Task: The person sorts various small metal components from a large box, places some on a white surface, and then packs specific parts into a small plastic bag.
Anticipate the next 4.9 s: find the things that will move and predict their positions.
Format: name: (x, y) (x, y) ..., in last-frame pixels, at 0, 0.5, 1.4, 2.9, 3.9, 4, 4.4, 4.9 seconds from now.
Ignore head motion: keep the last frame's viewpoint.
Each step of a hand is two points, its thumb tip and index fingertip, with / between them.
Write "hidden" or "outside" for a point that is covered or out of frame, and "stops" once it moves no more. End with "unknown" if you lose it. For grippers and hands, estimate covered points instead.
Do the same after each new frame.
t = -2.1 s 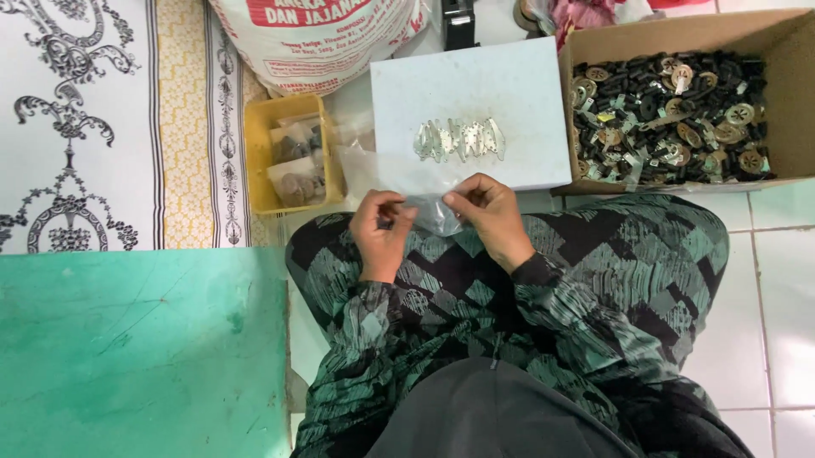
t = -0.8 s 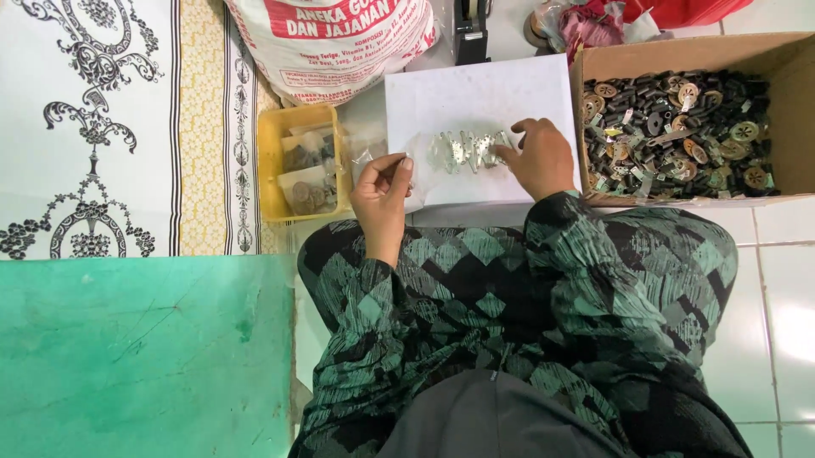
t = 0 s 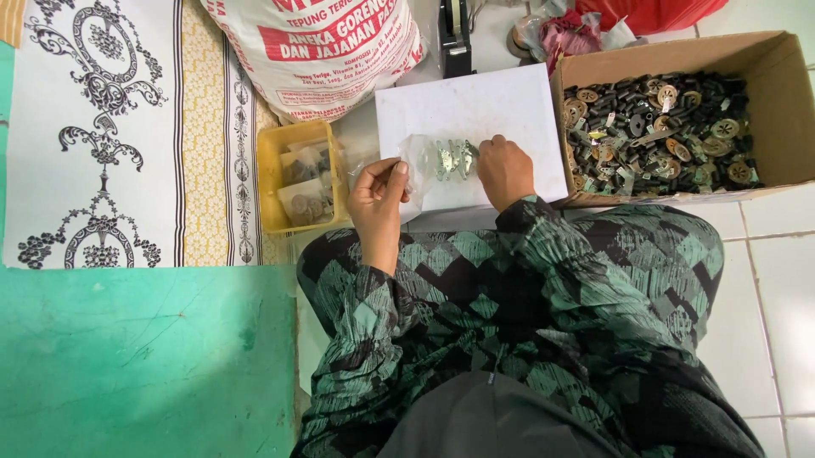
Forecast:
clear plastic bag: (415, 172) (431, 175) (437, 188) (328, 145) (429, 157) (432, 154) (433, 168) (433, 169)
bunch of flat silver metal plates: (471, 155) (511, 133) hidden hidden hidden hidden hidden hidden
bunch of flat silver metal plates: (451, 158) (451, 158) (451, 158) (442, 159) (482, 110) (488, 96) (449, 124) (443, 146)
left hand: (404, 167)/(401, 162) (422, 157)/(422, 154) (427, 147)/(435, 143) (319, 120)/(330, 98) (412, 134)/(416, 130) (417, 134)/(420, 129) (425, 131)/(432, 128) (424, 130)/(430, 128)
right hand: (490, 165)/(491, 160) (512, 136)/(514, 130) (450, 148)/(449, 133) (457, 169)/(464, 150) (499, 121)/(497, 112) (504, 102)/(502, 98) (489, 83)/(469, 93) (464, 117)/(455, 124)

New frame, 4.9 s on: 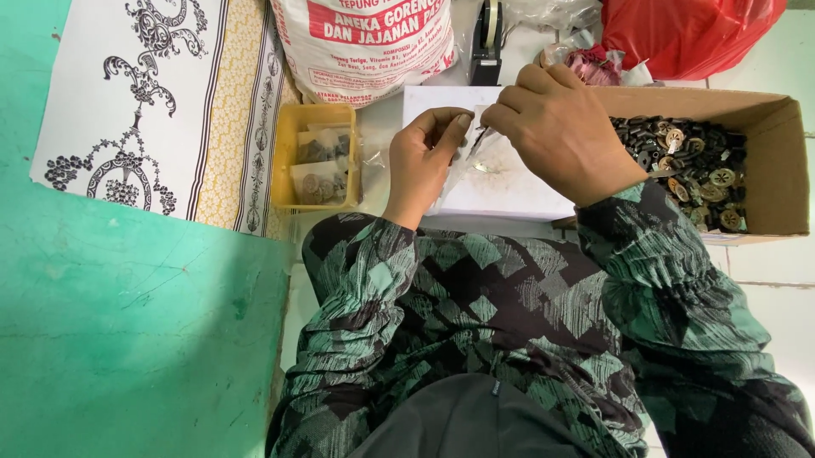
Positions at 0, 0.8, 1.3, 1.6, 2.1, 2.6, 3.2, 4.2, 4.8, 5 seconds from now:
clear plastic bag: (466, 159) (447, 145) (451, 135) (457, 151) (470, 148) (552, 128) (567, 144) (538, 154) (476, 162) (442, 154)
bunch of flat silver metal plates: (481, 137) (475, 116) (489, 92) (470, 117) hidden hidden hidden hidden hidden hidden
left hand: (466, 119)/(470, 120) (430, 105)/(440, 103) (437, 102)/(446, 102) (454, 111)/(460, 111) (461, 111)/(469, 112) (459, 95)/(491, 64) (511, 211)/(510, 200) (467, 203)/(459, 178) (463, 125)/(464, 127) (440, 113)/(443, 117)
right hand: (505, 114)/(495, 119) (492, 107)/(482, 103) (525, 73)/(514, 73) (510, 80)/(509, 102) (494, 103)/(481, 105) (582, 90)/(595, 101) (615, 82)/(625, 88) (610, 101)/(608, 111) (492, 111)/(477, 120) (465, 150)/(451, 141)

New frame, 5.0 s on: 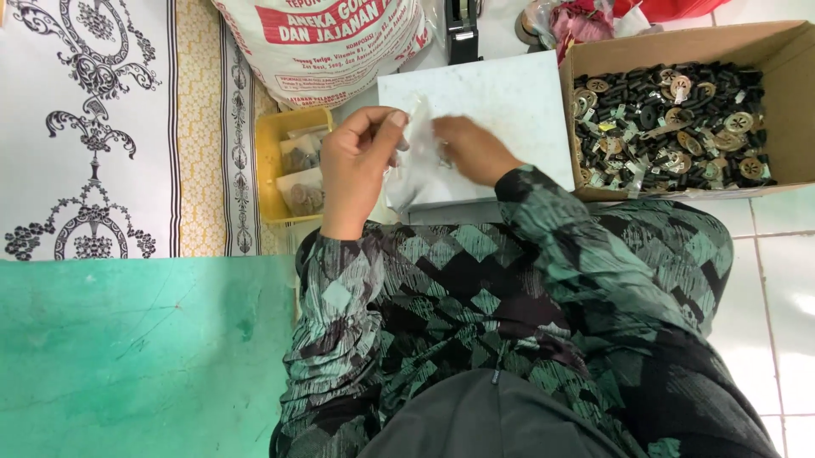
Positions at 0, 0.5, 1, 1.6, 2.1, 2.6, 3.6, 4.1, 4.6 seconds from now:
clear plastic bag: (410, 159) (445, 136) (473, 137) (478, 138) (485, 141) (476, 155) (511, 122) (527, 137) (525, 138)
flat silver metal plates: hidden (504, 149) (517, 141) (541, 115) (556, 93) hidden hidden hidden hidden
left hand: (400, 117)/(405, 120) (442, 121)/(447, 116) (455, 112)/(460, 104) (467, 112)/(470, 106) (480, 117)/(486, 112) (475, 110)/(486, 105) (413, 155)/(498, 169) (465, 178)/(466, 173) (453, 181)/(460, 185)
right hand: (446, 141)/(431, 132) (513, 154)/(509, 144) (521, 141)/(519, 135) (544, 122)/(539, 115) (557, 96)/(561, 81) (497, 121)/(492, 125) (546, 14)/(541, 30) (615, 43)/(613, 53) (599, 79)/(594, 79)

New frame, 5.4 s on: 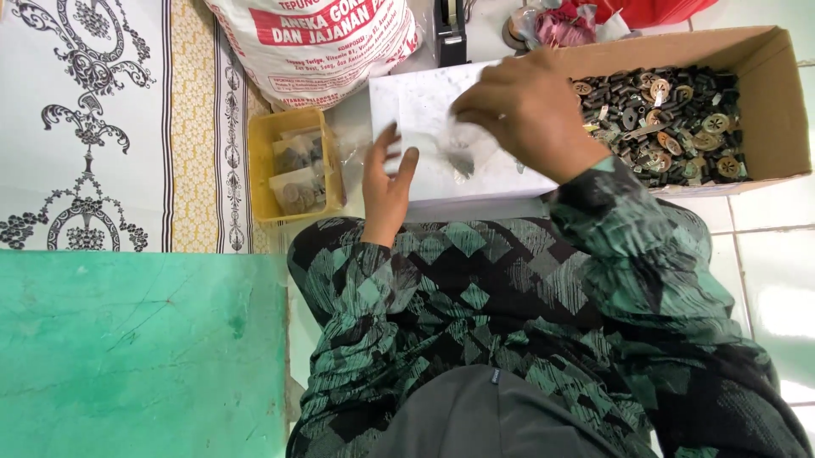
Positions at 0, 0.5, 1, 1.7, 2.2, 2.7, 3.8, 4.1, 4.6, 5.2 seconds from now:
clear plastic bag: (443, 137) (440, 140) (456, 143) (450, 135) (439, 140) (435, 129) (446, 118) (448, 120) stops
flat silver metal plate: hidden (502, 144) (500, 147) (530, 99) (444, 93) hidden hidden hidden hidden hidden
pair of flat silver metal plates: hidden (497, 145) (497, 145) (497, 145) (497, 145) (497, 145) (503, 137) (495, 147) (489, 151) (507, 67)
left hand: (411, 151)/(393, 123) (442, 120)/(447, 105) (446, 113)/(431, 114) (434, 98)/(419, 104) (436, 105)/(420, 110) (429, 89)/(414, 95) (438, 103)/(425, 104) (442, 104)/(427, 106) (436, 99)/(433, 107) (428, 106)/(422, 105)
right hand: (453, 114)/(455, 111) (510, 75)/(512, 61) (509, 153)/(513, 150) (533, 99)/(534, 96) (453, 89)/(454, 81) (512, 44)/(498, 33) (509, 133)/(510, 131) (496, 155)/(501, 147) (494, 156)/(494, 146) (505, 75)/(513, 63)

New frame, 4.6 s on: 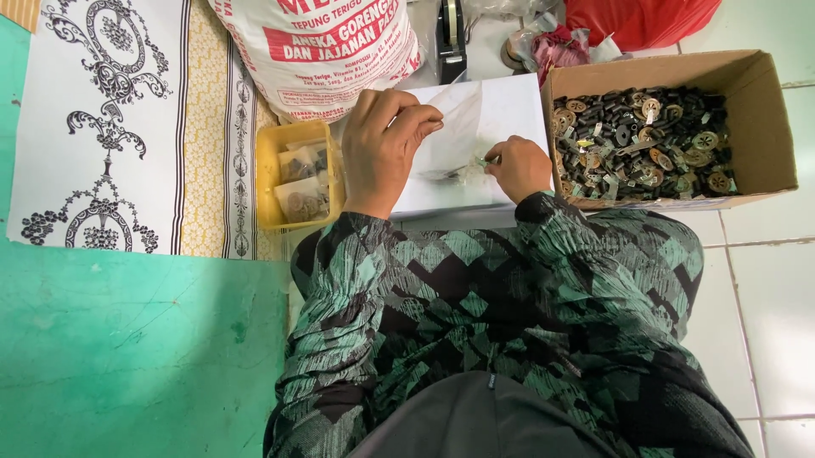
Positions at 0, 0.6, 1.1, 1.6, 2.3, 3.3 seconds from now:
clear plastic bag: (450, 132) (445, 134) (440, 143) (443, 129) (468, 152) (464, 163)
pair of flat silver metal plates: (488, 162) (506, 80) (441, 128) hidden hidden hidden
left hand: (438, 110)/(435, 117) (430, 117)/(425, 116) (428, 115)/(423, 117) (368, 147)/(382, 122) (413, 172)/(410, 186) (402, 174)/(399, 163)
right hand: (493, 168)/(493, 158) (502, 90)/(509, 79) (436, 101)/(438, 90) (419, 91)/(431, 91) (547, 118)/(544, 113) (544, 144)/(537, 141)

